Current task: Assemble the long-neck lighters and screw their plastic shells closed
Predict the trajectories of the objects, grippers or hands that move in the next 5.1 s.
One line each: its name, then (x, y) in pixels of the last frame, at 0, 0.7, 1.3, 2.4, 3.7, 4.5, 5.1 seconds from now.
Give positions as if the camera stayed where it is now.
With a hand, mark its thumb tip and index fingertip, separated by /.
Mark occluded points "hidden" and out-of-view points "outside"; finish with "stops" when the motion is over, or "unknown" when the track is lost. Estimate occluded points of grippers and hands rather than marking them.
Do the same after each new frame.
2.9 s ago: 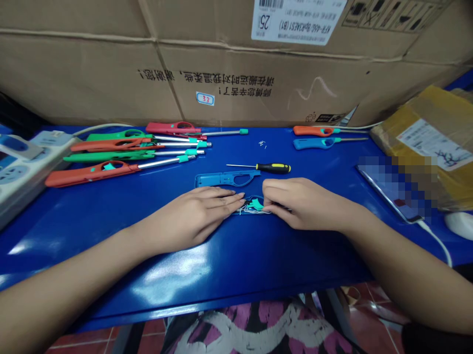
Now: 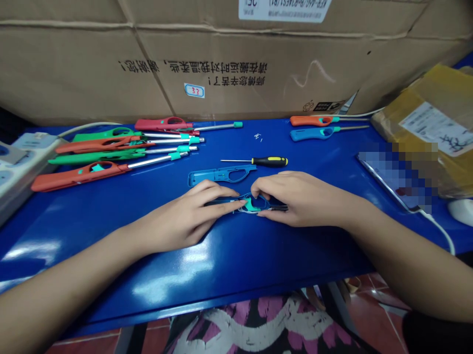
blue long-neck lighter body: (251, 206) (247, 202) (248, 201) (247, 200) stops
right hand: (261, 214)/(258, 203) (256, 210)/(256, 203) (262, 207)/(255, 202) (266, 199)/(268, 195) (277, 191)/(275, 200) (273, 197)/(271, 205) (263, 199)/(264, 194)

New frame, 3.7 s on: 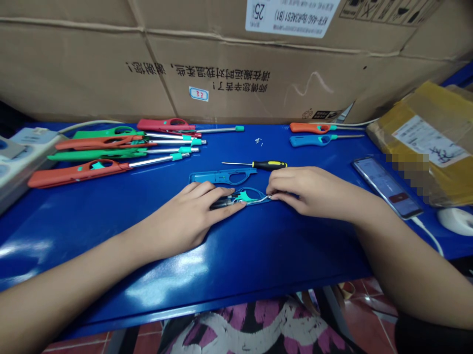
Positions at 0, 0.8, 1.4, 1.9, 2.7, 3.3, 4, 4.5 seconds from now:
blue plastic shell half: (222, 177) (222, 177) (222, 177) (222, 177) (222, 177) (227, 179) (233, 177) (238, 194)
left hand: (211, 213)/(245, 204) (210, 213)/(246, 206) (209, 214)/(246, 205) (213, 213)/(245, 205) (215, 216)/(242, 206) (218, 207)/(236, 198) (202, 182)/(211, 178) (213, 206)/(229, 187)
right hand: (277, 195)/(274, 203) (273, 200)/(271, 208) (262, 202)/(264, 197) (256, 202)/(255, 194) (257, 202)/(251, 194) (263, 189)/(255, 183) (262, 177)/(253, 163) (253, 205)/(248, 189)

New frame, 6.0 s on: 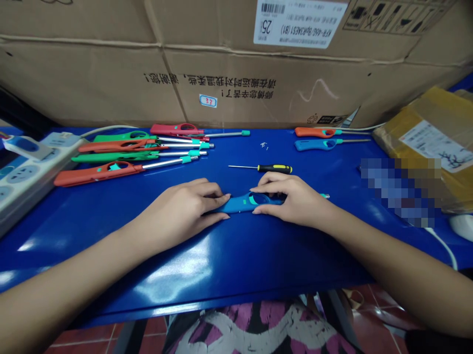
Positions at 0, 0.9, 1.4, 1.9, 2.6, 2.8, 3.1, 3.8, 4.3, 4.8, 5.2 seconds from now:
blue long-neck lighter body: (251, 206) (248, 203) (250, 193) (247, 193) (248, 202) (245, 195) stops
blue plastic shell half: (244, 203) (242, 201) (242, 191) (241, 191) (241, 200) (237, 193) (237, 195) stops
black and yellow screwdriver: (264, 168) (264, 168) (264, 168) (264, 168) (264, 168) (264, 168) (264, 168) (264, 168) (264, 168) (276, 160) (290, 163)
left hand: (227, 216)/(231, 203) (233, 212)/(237, 200) (225, 200)/(232, 189) (232, 197)/(236, 187) (233, 213)/(243, 201) (227, 208)/(236, 196) (226, 208)/(237, 197) (227, 206)/(235, 194) stops
right hand: (254, 211)/(248, 193) (252, 207)/(246, 199) (262, 196)/(259, 192) (257, 203)/(242, 184) (258, 209)/(249, 196) (267, 199)/(259, 194) (266, 199)/(259, 195) (259, 206)/(251, 197) (260, 195)/(255, 188) (282, 170)/(282, 169) (294, 168)/(294, 169)

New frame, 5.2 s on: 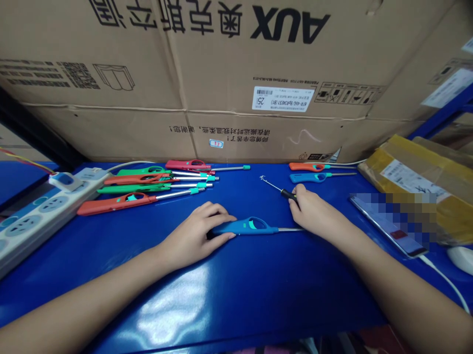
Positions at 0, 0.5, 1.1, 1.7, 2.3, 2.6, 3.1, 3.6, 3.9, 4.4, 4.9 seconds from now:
blue long-neck lighter body: (248, 228) (251, 232) (251, 232) (248, 232) (249, 231) (249, 236) (248, 244) (250, 248) (249, 246) (255, 243) (256, 247)
blue plastic shell half: (244, 226) (246, 231) (246, 231) (243, 231) (245, 230) (245, 234) (244, 243) (246, 247) (244, 246) hidden hidden
black and yellow screwdriver: (287, 195) (281, 197) (269, 210) (272, 216) (271, 222) (273, 224) (274, 226) (274, 231) (273, 229) (271, 214) (271, 217)
small silver screw: (261, 178) (234, 186) (228, 214) hidden hidden hidden hidden hidden hidden hidden hidden
left hand: (234, 234)/(240, 221) (234, 223)/(229, 191) (231, 218)/(232, 211) (225, 212)/(228, 206) (222, 218)/(236, 214) (227, 224)/(239, 217) (230, 231)/(243, 228) (230, 237)/(244, 235) (228, 232)/(242, 229) (236, 220)/(244, 211) (249, 232)/(255, 229)
right hand: (291, 200)/(291, 200) (285, 200)/(279, 190) (273, 201)/(269, 204) (259, 241)/(255, 231) (260, 238)/(266, 238) (260, 235)/(267, 238) (261, 242)/(269, 242) (264, 244)/(271, 247) (260, 238)/(266, 242) (249, 244)/(246, 234) (256, 238)/(248, 238)

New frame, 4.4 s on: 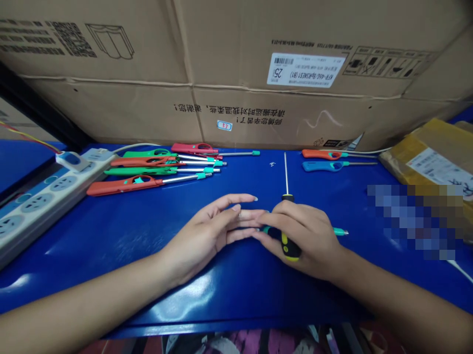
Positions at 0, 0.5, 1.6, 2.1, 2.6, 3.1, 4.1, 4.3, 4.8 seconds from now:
black and yellow screwdriver: (287, 203) (285, 205) (316, 191) (309, 195) stops
left hand: (246, 207)/(255, 198) (261, 220)/(266, 217) (245, 206)/(243, 207) (247, 214)/(246, 214) stops
right hand: (259, 232)/(256, 222) (267, 227)/(258, 226) (320, 170)/(323, 185) (309, 176)/(315, 193) stops

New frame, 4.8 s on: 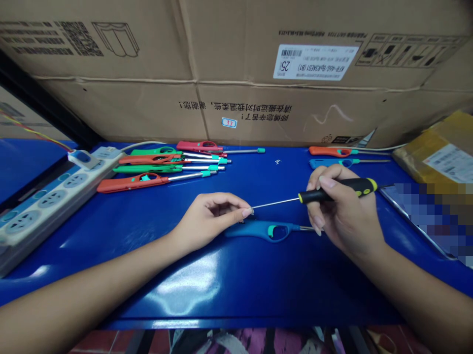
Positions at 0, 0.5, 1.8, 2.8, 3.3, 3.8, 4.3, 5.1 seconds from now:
blue long-neck lighter body: (264, 231) (264, 231) (271, 233) (272, 233) stops
black and yellow screwdriver: (316, 196) (311, 196) (288, 222) (275, 209) (271, 209) (278, 212) (272, 208) (269, 215)
small silver screw: (251, 208) (247, 210) (249, 238) (249, 238) (250, 239) stops
left hand: (253, 213)/(251, 213) (254, 219)/(252, 208) (265, 251)/(265, 227) stops
right hand: (317, 177)/(322, 194) (311, 179)/(317, 185) (276, 217)/(289, 211) (269, 221)/(268, 168) (274, 213)/(258, 161) (267, 223)/(253, 182) (272, 223)/(247, 183) (272, 216)/(251, 188)

